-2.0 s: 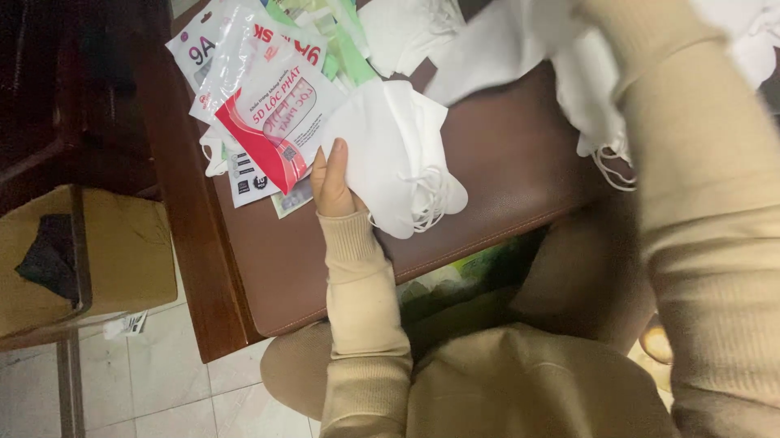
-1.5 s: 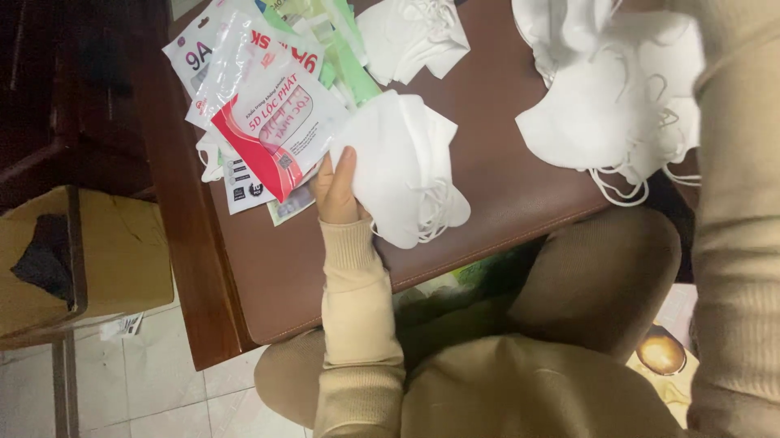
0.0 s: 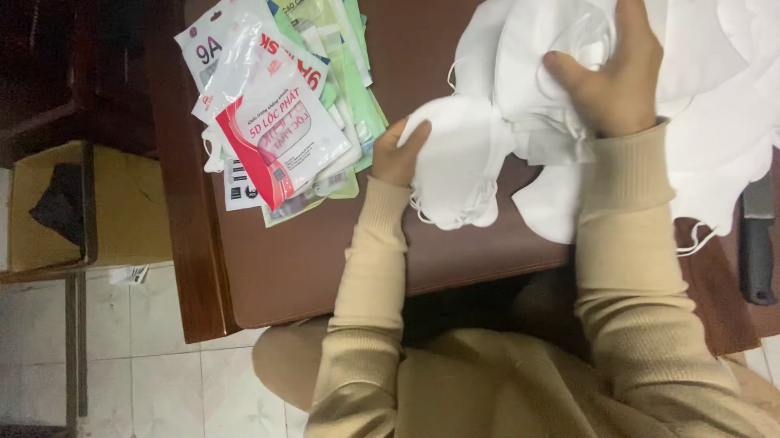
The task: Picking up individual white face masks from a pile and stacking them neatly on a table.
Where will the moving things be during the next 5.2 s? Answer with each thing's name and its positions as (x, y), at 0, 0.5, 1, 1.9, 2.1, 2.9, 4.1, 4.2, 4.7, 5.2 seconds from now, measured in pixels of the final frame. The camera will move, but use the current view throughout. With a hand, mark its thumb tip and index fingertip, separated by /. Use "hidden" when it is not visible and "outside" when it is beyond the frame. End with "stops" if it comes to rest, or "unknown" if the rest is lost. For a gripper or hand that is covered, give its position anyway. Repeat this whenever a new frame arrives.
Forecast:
stack of white face masks: (453, 161) (445, 154) (451, 157) (448, 156) (447, 142) (436, 146) (442, 143) (438, 145) (458, 149) (465, 146)
bunch of white face masks: (555, 73) (630, 81) hidden hidden hidden hidden hidden hidden hidden hidden
white face mask: hidden hidden hidden hidden hidden (503, 73) (564, 70) (526, 103) (460, 127) (466, 131)
left hand: (425, 123)/(427, 121) (414, 117)/(418, 109) (420, 120)/(425, 112) (417, 119)/(421, 114) (422, 104)/(426, 98) (391, 106)/(398, 92) (414, 110)/(414, 101) (413, 110)/(414, 101) (417, 109)/(422, 101) (431, 119)/(428, 108)
right hand: (548, 50)/outside (642, 54)/outside (533, 22)/outside unknown

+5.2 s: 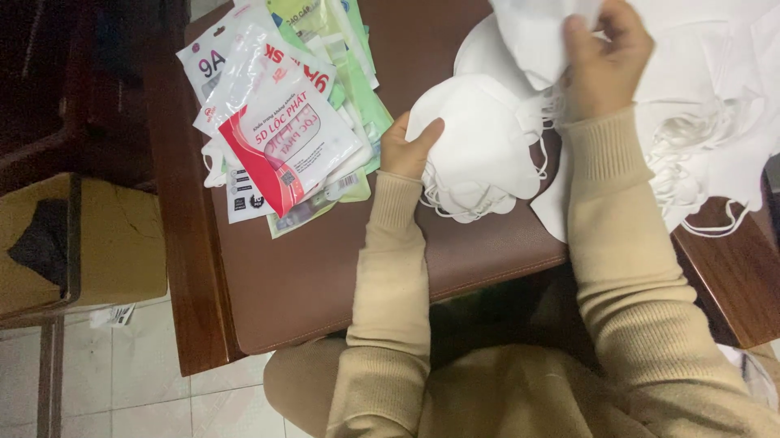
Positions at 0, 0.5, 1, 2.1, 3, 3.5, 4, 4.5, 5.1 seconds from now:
stack of white face masks: (475, 146) (470, 152) (472, 162) (467, 165) (470, 148) (450, 147) (467, 150) (468, 148) (424, 116)
white face mask: (542, 34) (533, 61) (489, 104) (481, 104) (505, 77) (487, 83) (478, 114) (468, 140) hidden
left hand: (441, 121)/(435, 113) (439, 121)/(433, 109) (438, 120)/(432, 109) (440, 120)/(431, 108) (436, 118)/(423, 102) (431, 114)/(424, 106) (456, 129)/(446, 104) (442, 118)/(435, 104) (401, 116)/(394, 92)
right hand: (575, 18)/(588, 11) (635, 28)/outside (525, 59)/(562, 2) (481, 138)/(486, 56) (547, 60)/(535, 47) (474, 120)/(479, 119) (457, 117)/(503, 34) (466, 108)/(483, 69) (512, 64)/(515, 45)

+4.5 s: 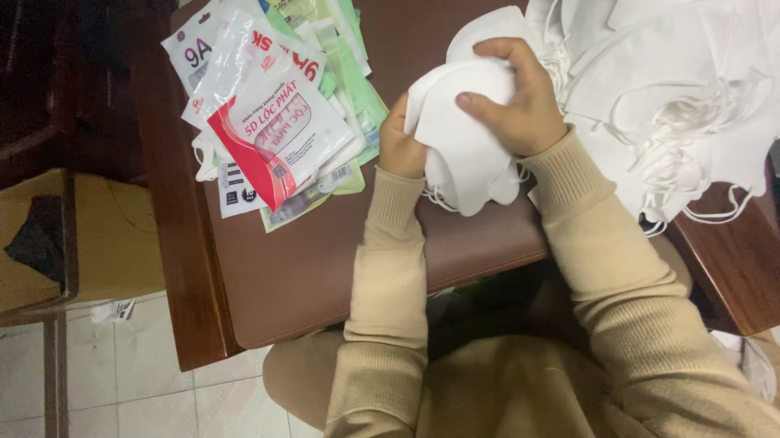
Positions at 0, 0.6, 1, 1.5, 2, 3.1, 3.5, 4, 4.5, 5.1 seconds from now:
stack of white face masks: (466, 136) (420, 104) (400, 101) (407, 99) (414, 106) (404, 98) (403, 97) (399, 103) (406, 97) (388, 101)
white face mask: hidden hidden hidden hidden (511, 69) (403, 92) (402, 90) hidden hidden hidden
white face mask: hidden hidden hidden hidden hidden hidden hidden (506, 64) (466, 91) (388, 97)
left hand: (438, 105)/(431, 90) (396, 104)/(388, 78) (373, 99)/(363, 77) (378, 101)/(372, 78) (395, 93)/(401, 82) (378, 98)/(376, 82) (375, 100)/(372, 82) (380, 102)/(380, 86) (402, 100)/(411, 89) (368, 98)/(351, 80)
right hand: (463, 94)/(481, 52) (510, 47)/(514, 26) (460, 127)/(466, 71) (473, 98)/(479, 81) (561, 23)/(565, 29) (503, 70)/(505, 71) (460, 126)/(466, 106) (549, 37)/(547, 33) (499, 67)/(506, 54) (448, 150)/(462, 72)

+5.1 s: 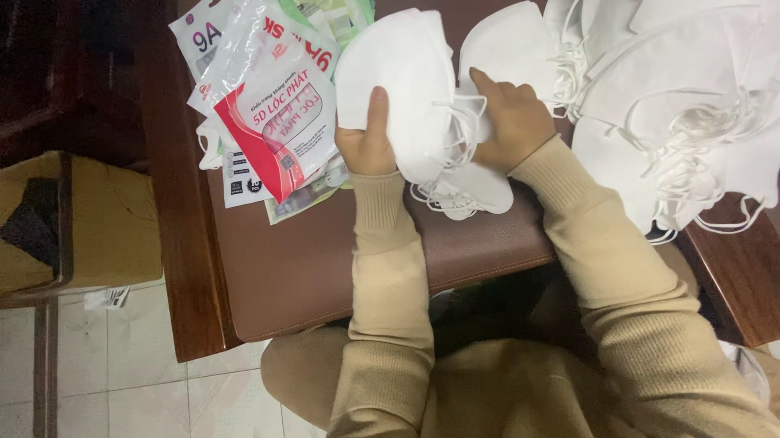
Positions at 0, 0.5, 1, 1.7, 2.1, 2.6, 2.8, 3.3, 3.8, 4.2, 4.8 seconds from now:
stack of white face masks: (400, 95) (412, 92) (425, 104) (451, 123) (424, 108) (451, 111) (448, 108) (470, 107) (442, 98) (436, 100) (441, 107)
white face mask: (400, 91) (412, 90) (422, 100) hidden hidden hidden hidden hidden hidden hidden hidden
small bundle of white face masks: (473, 183) (529, 80) (538, 63) (548, 33) hidden hidden hidden hidden hidden hidden hidden
white face mask: hidden hidden hidden hidden (546, 62) (481, 86) (452, 96) (473, 97) (442, 92) (436, 96) hidden
white face mask: hidden hidden hidden hidden hidden hidden hidden hidden (551, 61) (541, 72) (496, 99)
left hand: (380, 92)/(363, 73) (389, 94)/(374, 77) (395, 97)/(371, 72) (421, 101)/(404, 64) (384, 93)/(356, 60) (430, 93)/(415, 71) (425, 95)/(400, 69) (462, 109)/(459, 86) (427, 99)/(427, 82) (425, 100)/(426, 84) (439, 96)/(446, 85)
right hand: (456, 148)/(474, 69) (524, 77)/(568, 20) (573, 63)/(591, 17) (528, 76)/(547, 28) (587, 34)/(594, 42) (505, 73)/(519, 75) (499, 76)/(522, 45) (502, 77)/(513, 48) (537, 90)/(591, 27) (570, 58)/(578, 50) (518, 81)/(544, 45)

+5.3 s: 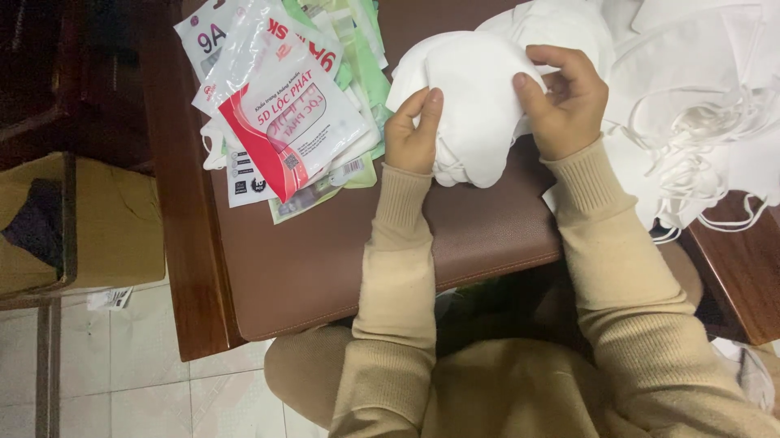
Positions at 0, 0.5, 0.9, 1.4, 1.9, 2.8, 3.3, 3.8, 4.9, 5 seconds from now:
white face mask: (475, 103) (477, 111) (499, 102) (502, 100) (467, 93) hidden hidden hidden hidden hidden
white face mask: hidden hidden hidden hidden (551, 57) (535, 93) (460, 98) (456, 96) hidden hidden
white face mask: hidden hidden hidden hidden hidden hidden (544, 55) (537, 64) (459, 105) (459, 105)
left hand: (438, 94)/(451, 96) (441, 94)/(453, 99) (442, 96)/(450, 90) (424, 90)/(431, 80) (438, 102)/(436, 79) (433, 99)/(438, 85) (437, 100)/(431, 83) (430, 99)/(429, 78) (436, 93)/(438, 92) (436, 93)/(438, 91)
right hand: (521, 74)/(531, 55) (506, 88)/(534, 42) (552, 62)/(578, 23) (550, 61)/(570, 38) (543, 63)/(554, 38) (560, 59)/(576, 47) (541, 75)/(571, 33) (547, 83)/(567, 47) (541, 88)/(595, 25) (538, 95)/(595, 26)

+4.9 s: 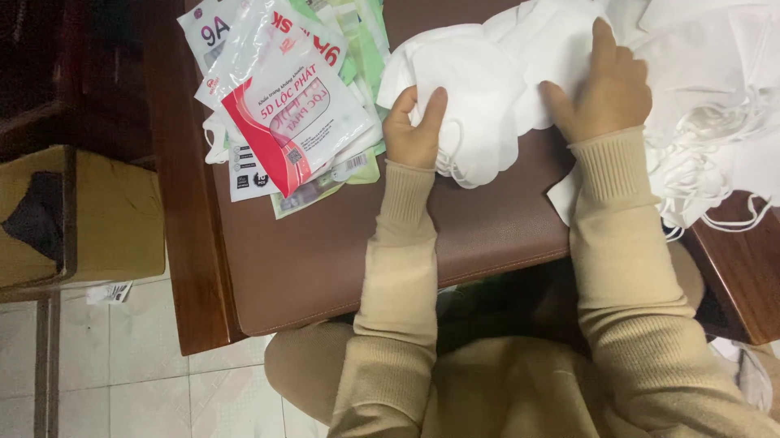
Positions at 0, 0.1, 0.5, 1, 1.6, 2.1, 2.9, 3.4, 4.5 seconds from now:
stack of white face masks: (453, 103) (454, 103) (447, 101) (443, 106) (463, 114) (452, 111) (451, 100) (450, 98) (466, 113)
white face mask: (555, 55) (555, 55) (553, 57) (539, 73) (487, 118) (467, 109) hidden hidden hidden
white face mask: hidden hidden hidden hidden hidden (545, 83) (455, 86) (452, 89) hidden
white face mask: hidden hidden hidden hidden hidden hidden (552, 52) (571, 37) (481, 105)
left hand: (441, 91)/(442, 90) (441, 92)/(443, 90) (434, 93)/(433, 87) (436, 101)/(440, 83) (440, 94)/(451, 90) (423, 85)/(417, 131) (413, 87)/(414, 69) (417, 85)/(418, 76) (452, 95)/(453, 90)
right hand: (545, 88)/(600, 26) (542, 95)/(600, 27) (576, 59)/(584, 53) (602, 57)/(604, 45) (516, 97)/(543, 43) (580, 54)/(596, 42) (525, 102)/(560, 47) (592, 43)/(599, 41) (529, 104)/(551, 66)

